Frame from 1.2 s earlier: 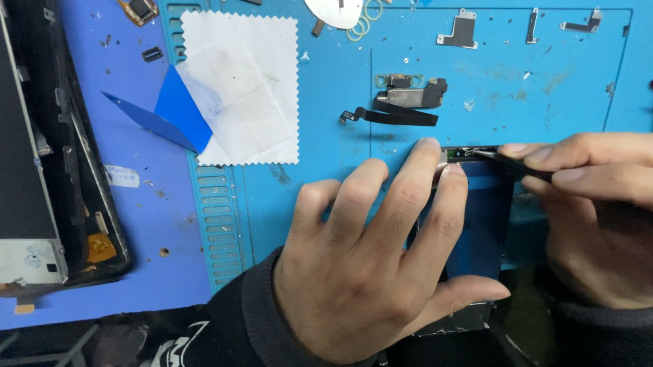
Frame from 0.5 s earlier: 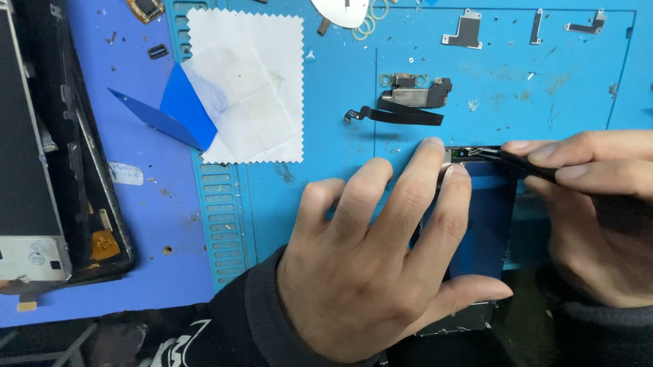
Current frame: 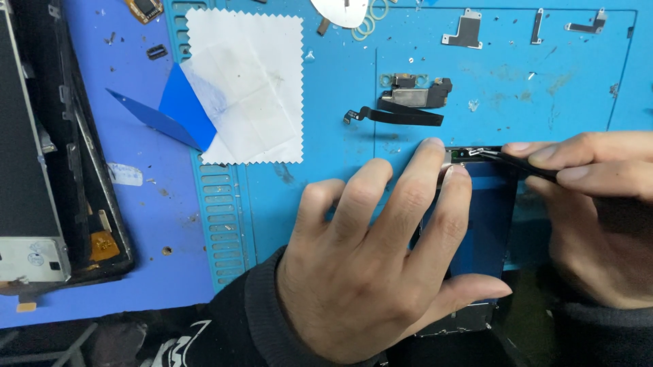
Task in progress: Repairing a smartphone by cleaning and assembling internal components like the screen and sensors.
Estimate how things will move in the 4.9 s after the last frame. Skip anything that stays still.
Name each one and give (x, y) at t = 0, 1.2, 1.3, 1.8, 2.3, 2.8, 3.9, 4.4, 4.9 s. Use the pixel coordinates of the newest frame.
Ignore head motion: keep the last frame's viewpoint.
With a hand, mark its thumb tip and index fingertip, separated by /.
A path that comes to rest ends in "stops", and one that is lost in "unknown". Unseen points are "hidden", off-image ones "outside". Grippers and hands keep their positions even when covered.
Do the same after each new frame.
black precision tweezers: (569, 182) (562, 221) (562, 222) (560, 227) (537, 252) (526, 254) (528, 255) (582, 197) (573, 184)
left hand: (509, 289)/(452, 177) (499, 282)/(454, 173) (498, 282)/(455, 174) (496, 282)/(455, 174) (492, 281)/(463, 173) (490, 277)/(465, 172) (501, 283)/(472, 162) (508, 282)/(469, 167) (508, 273)/(459, 179)
right hand: (544, 173)/(570, 181) (530, 198)/(557, 190) (530, 207)/(553, 189) (526, 205)/(537, 198) (519, 250)/(508, 211) (524, 250)/(499, 210) (507, 241)/(502, 201) (552, 199)/(590, 192) (548, 183)/(582, 192)

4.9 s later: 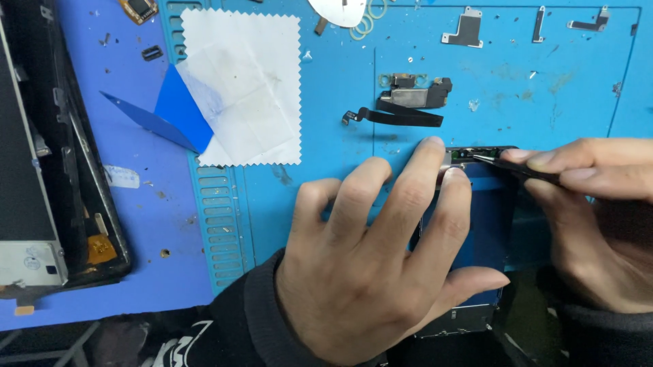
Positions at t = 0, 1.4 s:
black precision tweezers: (567, 183) (578, 172)
left hand: (501, 274)/(450, 180) (514, 285)/(459, 171)
right hand: (543, 183)/(576, 191) (560, 186)/(591, 184)

